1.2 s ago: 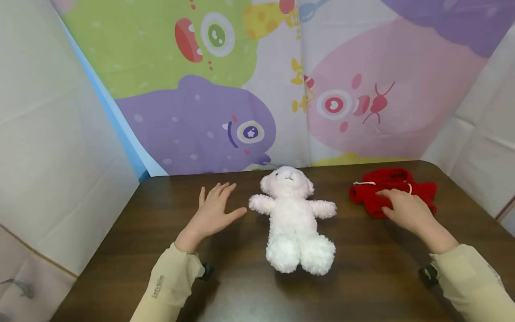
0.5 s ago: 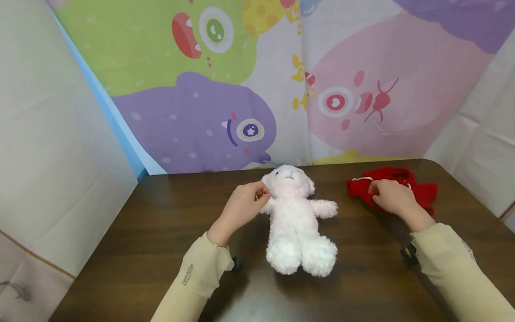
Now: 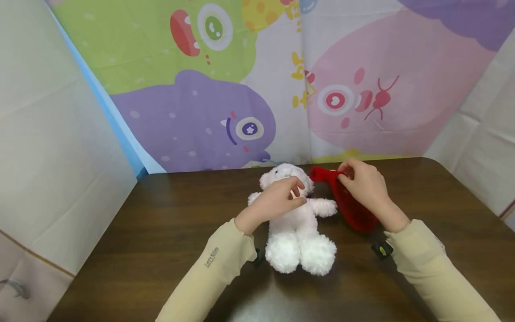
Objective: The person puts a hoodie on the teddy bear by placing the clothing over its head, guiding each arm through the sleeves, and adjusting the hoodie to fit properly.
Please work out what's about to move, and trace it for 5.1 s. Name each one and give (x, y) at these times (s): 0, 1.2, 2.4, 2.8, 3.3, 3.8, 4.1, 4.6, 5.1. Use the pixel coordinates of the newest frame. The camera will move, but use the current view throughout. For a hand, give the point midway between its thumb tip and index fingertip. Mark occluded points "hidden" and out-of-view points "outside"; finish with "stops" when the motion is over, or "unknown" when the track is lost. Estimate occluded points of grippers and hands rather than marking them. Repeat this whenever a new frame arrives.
fluffy white teddy bear: (294, 222) (288, 219) (280, 219) (283, 220) (294, 239) (296, 247) stops
small red hoodie: (348, 199) (322, 187) (276, 168) (280, 172) (286, 185) (289, 185) (285, 173) (284, 169) (285, 177)
left hand: (300, 192) (286, 181) (249, 175) (257, 181) (262, 197) (263, 194) (256, 175) (258, 176) (264, 189)
right hand: (334, 173) (342, 193) (294, 174) (295, 185) (304, 199) (311, 190) (303, 166) (304, 165) (308, 184)

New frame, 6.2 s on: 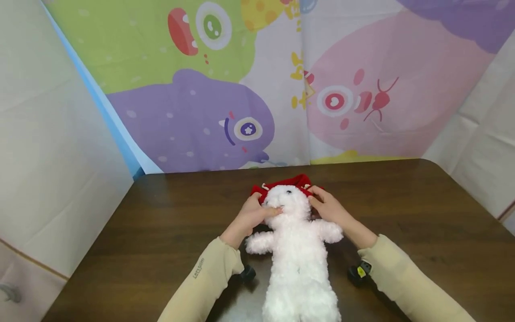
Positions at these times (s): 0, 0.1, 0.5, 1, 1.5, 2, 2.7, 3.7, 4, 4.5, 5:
small red hoodie: (284, 183) (284, 183) (287, 183) (289, 188) (289, 189) (293, 189) (293, 196) (293, 206) (291, 204) (292, 197) (292, 197)
left hand: (269, 198) (270, 199) (275, 197) (272, 201) (268, 204) (266, 207) (282, 208) (260, 212) (264, 206) (269, 197) (269, 194)
right hand: (301, 197) (302, 199) (305, 199) (302, 211) (303, 211) (303, 209) (301, 209) (311, 217) (311, 218) (304, 207) (303, 205)

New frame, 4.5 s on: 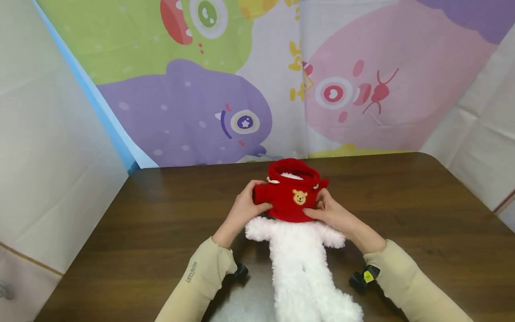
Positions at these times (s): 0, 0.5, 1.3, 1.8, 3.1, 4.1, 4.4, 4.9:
fluffy white teddy bear: (298, 247) (291, 246) (291, 243) (290, 243) (290, 245) (283, 246) (286, 246) (296, 249)
small red hoodie: (291, 192) (290, 192) (289, 195) (287, 196) (288, 198) (286, 198) (290, 199) (289, 204)
left hand: (266, 192) (267, 189) (263, 196) (269, 193) (266, 199) (263, 194) (268, 192) (273, 201)
right hand: (302, 202) (301, 200) (304, 202) (302, 192) (303, 201) (307, 191) (311, 193) (307, 199)

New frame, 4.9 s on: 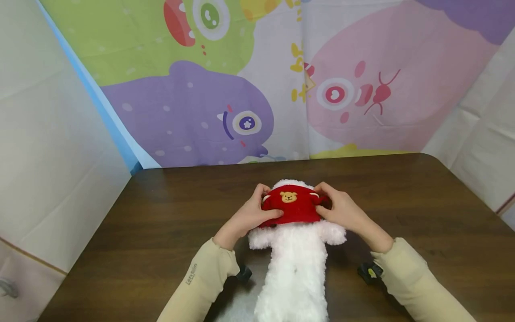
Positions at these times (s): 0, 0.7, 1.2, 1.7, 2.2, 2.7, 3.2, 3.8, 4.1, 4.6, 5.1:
fluffy white teddy bear: (298, 249) (299, 250) (300, 249) (301, 250) (301, 249) (309, 254) (306, 253) (306, 245) (305, 246) (293, 243) (291, 239)
small red hoodie: (291, 204) (296, 212) (298, 211) (298, 217) (295, 217) (295, 223) (295, 223) (300, 215) (298, 217) (295, 214) (293, 209)
left hand: (274, 201) (275, 209) (278, 206) (279, 211) (269, 196) (273, 198) (265, 200) (273, 204) (279, 210) (275, 202) (272, 200)
right hand: (309, 199) (307, 208) (307, 207) (308, 205) (311, 198) (306, 196) (304, 197) (312, 185) (310, 186) (306, 188) (304, 185)

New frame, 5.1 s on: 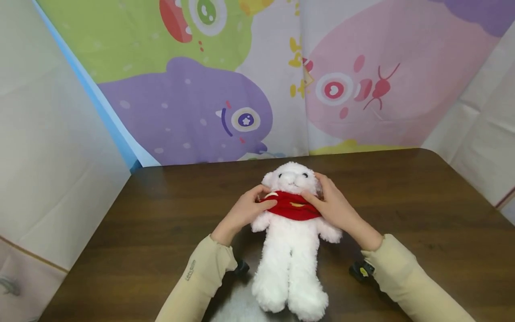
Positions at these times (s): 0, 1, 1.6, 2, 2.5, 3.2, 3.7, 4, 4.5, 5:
fluffy white teddy bear: (291, 235) (281, 231) (281, 233) (290, 233) (296, 232) (283, 221) (288, 209) stops
small red hoodie: (292, 206) (287, 200) (287, 203) (289, 205) (292, 205) (287, 201) (289, 190) stops
left hand: (271, 197) (272, 209) (266, 213) (258, 218) (268, 220) (257, 212) (263, 199) (266, 200) (269, 209) (267, 205)
right hand: (303, 182) (305, 209) (306, 220) (312, 218) (315, 222) (307, 220) (312, 200) (311, 207) (309, 211) (309, 201)

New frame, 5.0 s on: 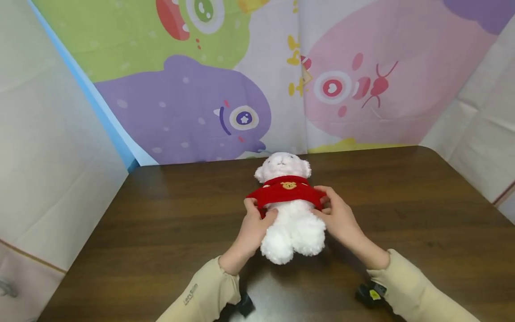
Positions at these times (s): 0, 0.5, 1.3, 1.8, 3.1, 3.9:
fluffy white teddy bear: (290, 208) (290, 214) (293, 219) (298, 218) (297, 223) (286, 223)
small red hoodie: (287, 191) (286, 195) (288, 203) (291, 202) (289, 208) (286, 205)
left hand: (266, 204) (274, 207) (262, 217) (251, 194) (259, 208) (247, 200)
right hand: (308, 200) (301, 208) (314, 219) (316, 222) (272, 201) (285, 197)

